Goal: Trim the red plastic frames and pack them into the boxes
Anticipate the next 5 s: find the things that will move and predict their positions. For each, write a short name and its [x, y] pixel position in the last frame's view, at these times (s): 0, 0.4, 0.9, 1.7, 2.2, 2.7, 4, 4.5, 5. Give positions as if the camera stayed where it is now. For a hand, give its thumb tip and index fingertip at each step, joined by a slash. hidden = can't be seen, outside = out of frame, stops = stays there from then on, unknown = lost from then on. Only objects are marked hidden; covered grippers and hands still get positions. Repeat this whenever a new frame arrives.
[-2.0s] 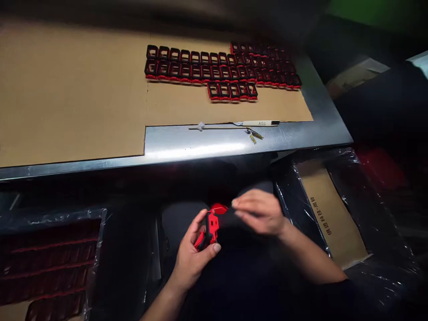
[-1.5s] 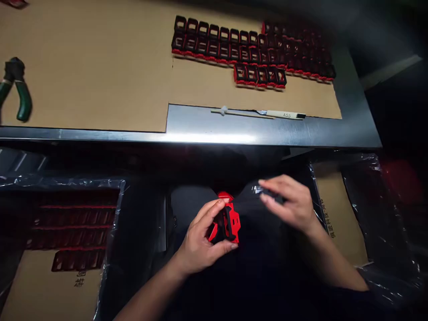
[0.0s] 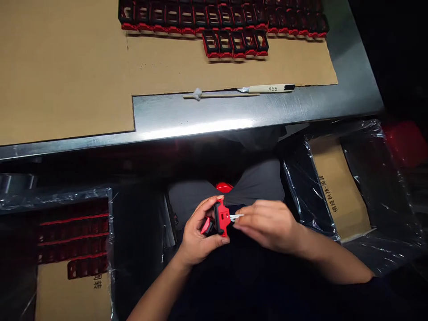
red and black plastic frame: [221, 218] [196, 235] [199, 220] [223, 222] [226, 226] [228, 227] hidden hidden hidden
red and black plastic frame: [207, 226] [192, 235] [199, 227] [211, 232] [211, 237] [211, 238] hidden [69, 267] [238, 200]
bunch of small metal pins with yellow tags: [236, 217] [259, 101] stops
left hand: [229, 240]/[216, 198] [214, 246]/[204, 200] [218, 240]/[200, 195] [230, 233]/[217, 211] [228, 232]/[217, 217] [230, 236]/[216, 217] unknown
right hand: [241, 223]/[237, 223] [258, 107]/[263, 100] [231, 188]/[229, 190] [226, 222]/[219, 226] [226, 225]/[219, 230] [232, 227]/[223, 234] [216, 198]/[217, 191] [206, 215]/[204, 208] [234, 194]/[229, 190]

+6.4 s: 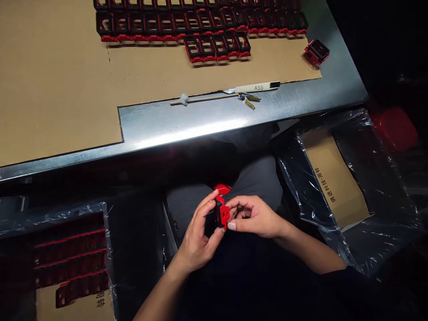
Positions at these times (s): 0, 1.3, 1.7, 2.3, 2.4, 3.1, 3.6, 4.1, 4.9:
left hand: [222, 226]/[217, 202] [223, 218]/[228, 219] [226, 221]/[221, 223] [221, 218]/[223, 214] [221, 217]/[223, 213] [229, 230]/[223, 202] [224, 221]/[216, 199] [231, 225]/[213, 196] [225, 227]/[211, 199]
right hand: [226, 228]/[221, 214] [224, 221]/[220, 204] [226, 223]/[223, 208] [222, 224]/[221, 215] [224, 222]/[221, 214] [228, 207]/[225, 216] [228, 218]/[219, 218] [225, 220]/[217, 222] [231, 213]/[220, 208]

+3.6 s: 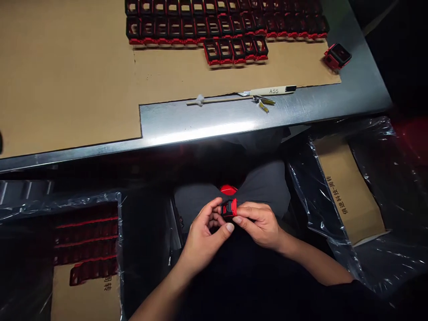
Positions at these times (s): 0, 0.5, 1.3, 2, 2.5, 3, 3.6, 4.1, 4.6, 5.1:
red and black plastic frame: [229, 209] [227, 212] [227, 215] [228, 213] [231, 216] [233, 223] [232, 222] [231, 212] [227, 209] [228, 211]
left hand: [231, 222]/[223, 199] [237, 226]/[221, 196] [231, 227]/[219, 199] [227, 223]/[224, 198] [230, 226]/[215, 198] [235, 238]/[221, 202] [238, 239]/[231, 205] [233, 226]/[226, 198] [228, 222]/[226, 196] [226, 218]/[216, 202]
right hand: [234, 219]/[226, 218] [231, 221]/[224, 222] [238, 215]/[227, 208] [237, 210]/[228, 215] [234, 219]/[230, 210] [242, 226]/[241, 224] [242, 220]/[235, 220] [235, 215]/[233, 212] [232, 220]/[227, 216] [228, 225]/[227, 215]

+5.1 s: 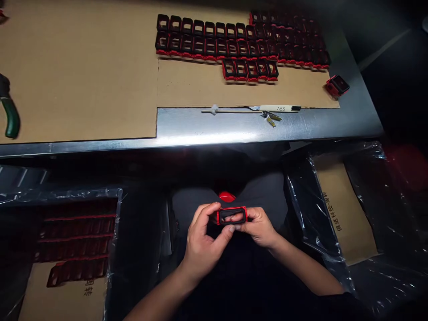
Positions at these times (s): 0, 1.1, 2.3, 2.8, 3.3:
red and black plastic frame: [231, 216] [221, 217] [236, 224] [235, 223] [215, 225]
bunch of small metal pins with yellow tags: [270, 117] [272, 118] [253, 229] [249, 231] [267, 121]
left hand: [229, 223]/[221, 206] [225, 224]/[216, 197] [237, 237]/[234, 203] [239, 239]/[231, 204] [224, 245]/[206, 202]
right hand: [232, 229]/[230, 220] [270, 122]/[278, 116] [250, 240]/[246, 237] [251, 241]/[246, 240] [267, 134]/[273, 127]

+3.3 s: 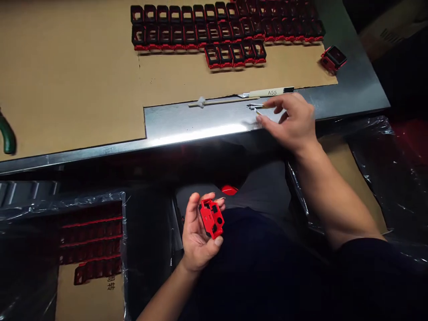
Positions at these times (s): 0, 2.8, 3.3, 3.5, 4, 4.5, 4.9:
red and black plastic frame: [211, 218] hidden [234, 199] [226, 191] [227, 200] [226, 204] [227, 208]
red and black plastic frame: [333, 60] [233, 184] [250, 193] [255, 184] [240, 191] [236, 196] [238, 199]
right hand: [259, 122]/[264, 114] [240, 192]/[234, 166] [243, 218]/[244, 174] [247, 212]/[251, 165] [233, 206]/[239, 173] [238, 214]/[233, 179] [237, 212]/[234, 181]

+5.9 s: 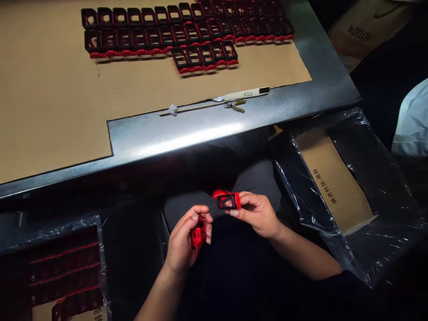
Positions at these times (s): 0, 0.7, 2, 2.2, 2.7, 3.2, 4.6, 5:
red and black plastic frame: [198, 234] [202, 227] [217, 227] [217, 228] [224, 237] [223, 217] [209, 227] [204, 229]
red and black plastic frame: [229, 201] [227, 201] [227, 217] [228, 214] [238, 224] [237, 209] [215, 219] [212, 220]
left hand: [200, 212]/[207, 210] [203, 203]/[210, 196] [229, 223]/[224, 195] [228, 222]/[213, 199] [230, 225]/[221, 228] [240, 220]/[211, 184] [225, 236]/[208, 200] [222, 237]/[207, 201]
right hand: [230, 214]/[232, 211] [227, 216]/[229, 214] [232, 217]/[228, 211] [232, 218]/[230, 215] [244, 210]/[233, 212] [235, 198]/[230, 208] [220, 227]/[218, 221] [220, 230]/[218, 222]

